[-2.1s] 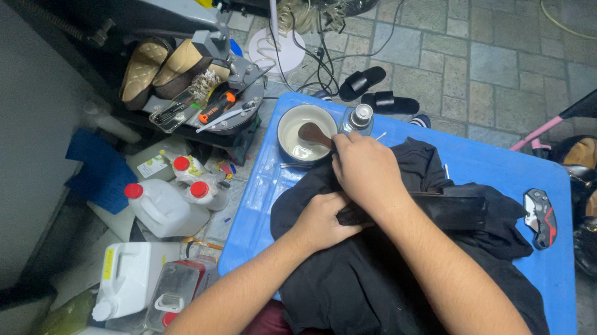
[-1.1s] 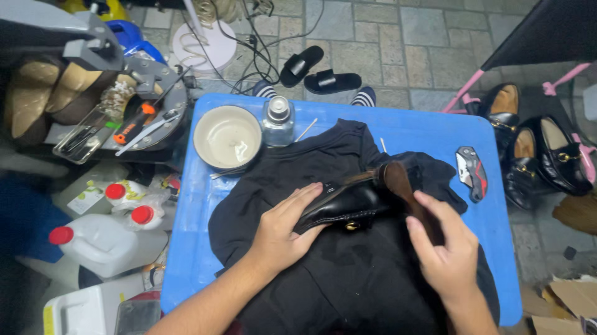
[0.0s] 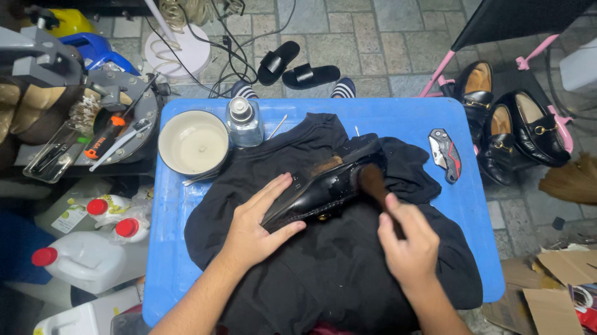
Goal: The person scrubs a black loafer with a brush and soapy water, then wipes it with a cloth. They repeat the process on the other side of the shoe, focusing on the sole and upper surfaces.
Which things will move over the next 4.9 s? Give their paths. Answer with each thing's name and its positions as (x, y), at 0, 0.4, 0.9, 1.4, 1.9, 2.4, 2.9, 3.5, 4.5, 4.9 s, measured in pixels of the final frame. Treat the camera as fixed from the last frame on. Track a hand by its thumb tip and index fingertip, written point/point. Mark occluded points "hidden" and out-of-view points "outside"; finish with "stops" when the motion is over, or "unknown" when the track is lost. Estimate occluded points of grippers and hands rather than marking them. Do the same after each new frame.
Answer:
black leather loafer: (322, 186) (315, 176) (314, 179) (321, 174) (315, 175) (318, 177) (319, 172) (318, 174) (311, 167) (311, 169)
wooden shoe brush: (381, 195) (391, 173) (380, 176) (394, 150) (351, 189) (372, 170) (374, 184) (386, 167) (329, 205) (293, 227)
left hand: (301, 226)/(288, 179) (292, 213)/(278, 177) (300, 224)/(282, 176) (308, 227)/(288, 180) (304, 223)/(287, 178) (303, 227)/(288, 178) (304, 221)/(283, 173) (298, 221)/(284, 174) (290, 220)/(271, 171) (287, 217)/(271, 170)
right hand: (384, 214)/(390, 197) (383, 196)/(389, 186) (383, 188)/(391, 178) (394, 164)/(398, 158) (360, 203)/(364, 189) (373, 190)/(379, 176) (377, 199)/(385, 186) (385, 184)/(392, 173) (331, 222)/(334, 209) (310, 234)/(310, 222)

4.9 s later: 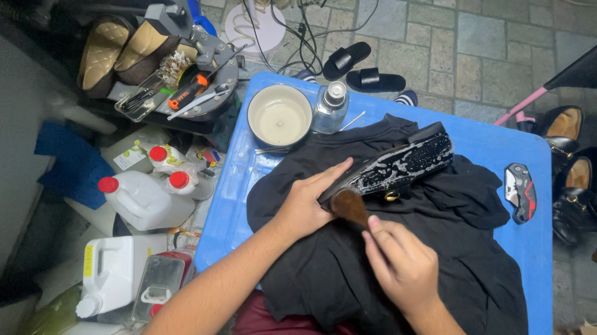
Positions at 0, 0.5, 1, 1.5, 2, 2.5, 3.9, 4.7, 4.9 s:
black leather loafer: (389, 167) (388, 166) (388, 167) (390, 167) (387, 166) (388, 164) (388, 179) (392, 180) (394, 176)
wooden shoe brush: (360, 217) (383, 202) (389, 226) (350, 217) (367, 210) (346, 218) (450, 183) (453, 188) (414, 204)
left hand: (350, 208)/(351, 158) (350, 211)/(347, 157) (351, 211)/(349, 157) (353, 207)/(347, 157) (353, 206)/(346, 154) (356, 209)/(344, 154) (345, 197)/(364, 172) stops
right hand: (374, 228)/(379, 216) (380, 221)/(385, 207) (387, 238)/(396, 223) (366, 230)/(370, 213) (370, 224)/(375, 209) (362, 233)/(364, 217) (443, 205)/(456, 193) (446, 205)/(459, 195) (423, 218)/(434, 205)

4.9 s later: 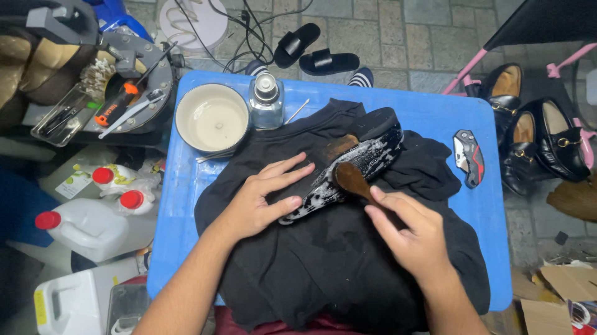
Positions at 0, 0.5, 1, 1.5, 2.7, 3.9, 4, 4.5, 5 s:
wooden shoe brush: (366, 192) (406, 153) (413, 143) (414, 148) (410, 151) (365, 174) (359, 180) (342, 198) (316, 205)
left hand: (299, 205)/(309, 168) (295, 198)/(307, 165) (292, 194)/(305, 163) (292, 191)/(307, 162) (290, 185)/(305, 158) (294, 188)/(306, 160) (292, 185)/(305, 158) (283, 205)/(300, 162) (284, 214)/(279, 178)
right hand: (377, 204)/(385, 190) (402, 171)/(409, 158) (413, 163)/(414, 153) (417, 165)/(418, 153) (411, 172)/(412, 161) (379, 193)/(385, 174) (366, 204)/(371, 188) (349, 213)/(355, 201) (322, 226)/(325, 211)

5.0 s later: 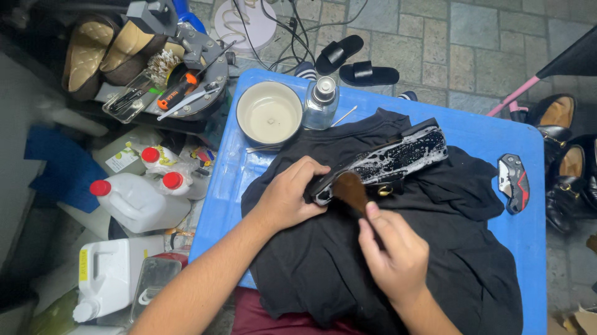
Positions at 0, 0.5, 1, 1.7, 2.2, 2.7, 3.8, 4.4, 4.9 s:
wooden shoe brush: (359, 202) (344, 212) (359, 203) (436, 184) (450, 182) (456, 163) (444, 168) (415, 177) (450, 163)
left hand: (323, 207)/(324, 171) (328, 199)/(326, 167) (324, 202)/(326, 168) (326, 196)/(324, 169) (325, 192)/(321, 170) (323, 190)/(319, 169) (326, 192)/(322, 172) (326, 191)/(323, 171) (320, 194)/(321, 166)
right hand: (362, 223)/(368, 208) (357, 226)/(361, 211) (368, 221)/(373, 206) (429, 204)/(442, 191) (447, 198)/(457, 188) (456, 179)/(460, 166) (439, 188)/(450, 172) (422, 199)/(430, 184) (451, 178)/(456, 169)

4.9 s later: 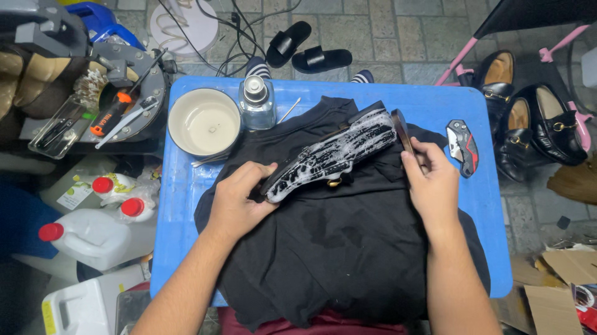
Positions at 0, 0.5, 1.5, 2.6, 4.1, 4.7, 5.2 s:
black leather loafer: (329, 154) (328, 153) (326, 156) (328, 152) (328, 182) (315, 192) (314, 193)
wooden shoe brush: (405, 140) (318, 193) (379, 158) (372, 234) stops
left hand: (278, 197)/(273, 169) (283, 197)/(275, 164) (283, 195)/(276, 162) (281, 196)/(284, 151) (326, 156)/(327, 146) (328, 157)/(330, 134) (325, 152)/(327, 141)
right hand: (407, 155)/(411, 144) (325, 214)/(330, 195) (383, 178)/(393, 161) (384, 248)/(390, 230) (454, 156)/(454, 150) (363, 154)/(353, 124) (355, 194)/(335, 177)

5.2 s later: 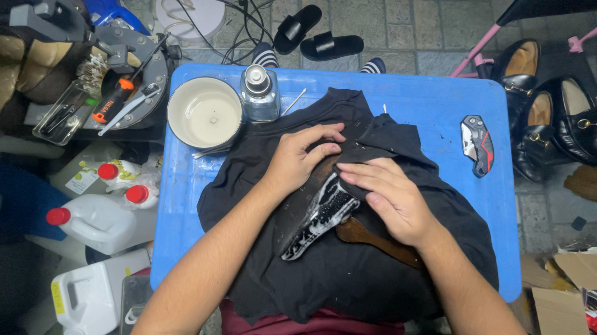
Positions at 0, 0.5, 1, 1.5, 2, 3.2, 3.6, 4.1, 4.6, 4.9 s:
black leather loafer: (323, 191) (330, 188) (332, 192) (328, 193) (334, 190) (328, 178) (325, 177) (320, 179) (315, 191) (311, 197)
left hand: (336, 147)/(339, 135) (335, 144)/(338, 138) (361, 141)/(344, 142) (355, 136)/(342, 137) (356, 137)/(351, 110) (347, 123)/(344, 106) (357, 118)/(356, 99) (347, 109)/(354, 111) (357, 118)/(356, 102) (369, 132)/(361, 104)
right hand: (367, 196)/(346, 176) (397, 143)/(381, 123) (394, 146)/(384, 120) (370, 184)/(369, 142) (410, 165)/(419, 127) (465, 166)/(463, 166) (386, 156)/(377, 127) (365, 179)/(346, 149) (345, 207)/(326, 172) (345, 235)/(328, 193)

